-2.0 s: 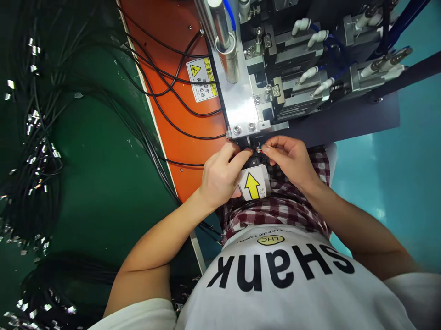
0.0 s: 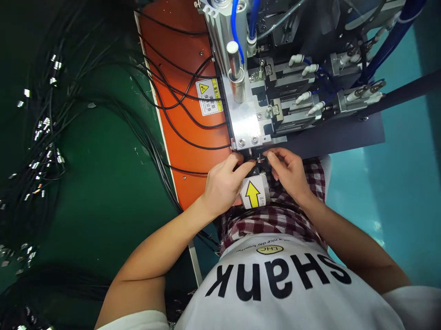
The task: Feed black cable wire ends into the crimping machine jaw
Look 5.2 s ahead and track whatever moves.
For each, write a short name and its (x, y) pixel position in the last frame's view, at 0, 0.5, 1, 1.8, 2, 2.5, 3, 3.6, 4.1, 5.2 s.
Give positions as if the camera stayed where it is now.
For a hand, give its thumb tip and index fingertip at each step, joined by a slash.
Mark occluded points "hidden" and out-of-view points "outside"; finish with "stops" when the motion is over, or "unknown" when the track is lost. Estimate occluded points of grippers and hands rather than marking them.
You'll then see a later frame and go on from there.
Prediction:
black cable with stripped wire ends: (193, 173) (193, 172) (193, 172) (192, 173) (191, 172) (184, 176) (190, 150) stops
black cable with stripped wire ends: hidden hidden hidden hidden hidden hidden hidden hidden (172, 236) (186, 187)
left hand: (245, 170)/(253, 163) (245, 170)/(253, 164) (245, 172)/(251, 165) (241, 174)/(250, 167) (241, 174)/(250, 167) (217, 190)/(228, 175) (209, 175)/(216, 156) (171, 144)/(177, 139) (168, 235)/(173, 240) (261, 194)/(264, 191)
right hand: (265, 155)/(263, 157) (262, 156)/(263, 160) (264, 160)/(264, 163) (262, 153)/(264, 161) (261, 154)/(263, 163) (279, 160)/(273, 166) (286, 178)/(283, 178) (298, 179)/(296, 180) (292, 188)/(291, 188) (275, 182)/(273, 181)

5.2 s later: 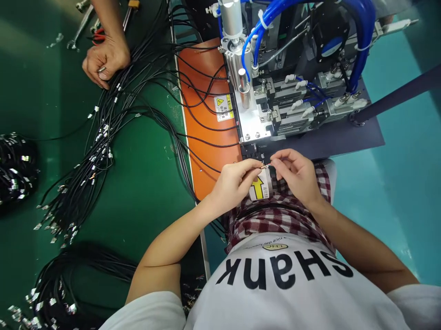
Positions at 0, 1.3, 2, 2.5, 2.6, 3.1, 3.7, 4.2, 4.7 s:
left hand: (261, 172)/(264, 172) (257, 170)/(257, 171) (256, 169)/(257, 171) (256, 169)/(255, 169) (257, 170)/(255, 171) (258, 166)/(257, 165) (255, 169)/(251, 166) stops
right hand: (272, 162)/(271, 164) (265, 167)/(266, 168) (262, 170)/(265, 170) (263, 173)/(263, 173) (263, 170)/(265, 168) (258, 169)/(259, 173) stops

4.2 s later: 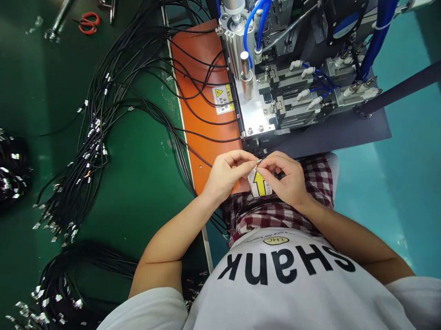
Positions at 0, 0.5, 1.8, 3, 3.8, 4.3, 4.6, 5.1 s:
left hand: (260, 164)/(258, 162) (259, 163)/(255, 161) (263, 165)/(258, 165) (260, 165)/(258, 165) (263, 175)/(261, 172) (263, 170)/(259, 170) stops
right hand: (261, 169)/(261, 172) (262, 168)/(261, 172) (263, 165)/(262, 164) (263, 166)/(265, 168) (266, 169)/(267, 172) (269, 164)/(268, 166) (263, 170)/(264, 170) (266, 168)/(263, 168)

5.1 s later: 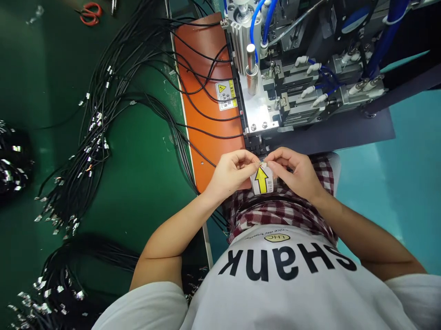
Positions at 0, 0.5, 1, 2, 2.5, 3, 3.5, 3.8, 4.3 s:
black cable with stripped wire ends: (205, 158) (205, 157) (210, 151) (212, 152) (212, 151) (211, 153) (210, 153) (209, 156) (206, 154)
left hand: (265, 165)/(260, 167) (267, 165)/(262, 166) (257, 155)/(262, 151) (254, 152)/(263, 148) (256, 153)/(263, 147) (256, 153)/(262, 147) (257, 154)/(261, 147) (254, 154)/(261, 148) (250, 154)/(257, 150)
right hand: (268, 165)/(266, 165) (268, 163)/(269, 168) (272, 148)/(276, 153) (271, 144)/(274, 147) (275, 144)/(276, 147) (274, 143)/(274, 146) (270, 143)/(272, 147) (273, 142)/(274, 147) (267, 143)/(266, 146)

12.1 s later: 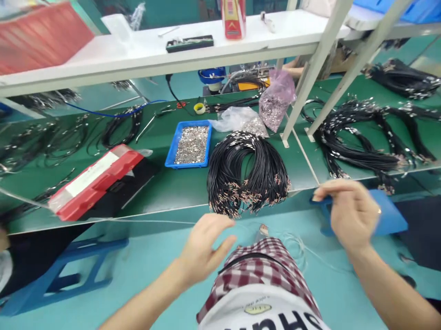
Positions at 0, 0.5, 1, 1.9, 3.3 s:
bunch of black cables: (338, 147) (338, 147) (338, 147) (337, 135) (290, 106)
left hand: (232, 236)/(233, 223) (252, 182)/(250, 179) (249, 184)/(248, 179) (257, 162)/(255, 163) (319, 92)/(304, 103)
right hand: (333, 192)/(323, 187) (294, 196)/(293, 198) (311, 176)/(311, 174) (343, 128)/(345, 126) (341, 114)/(346, 107)

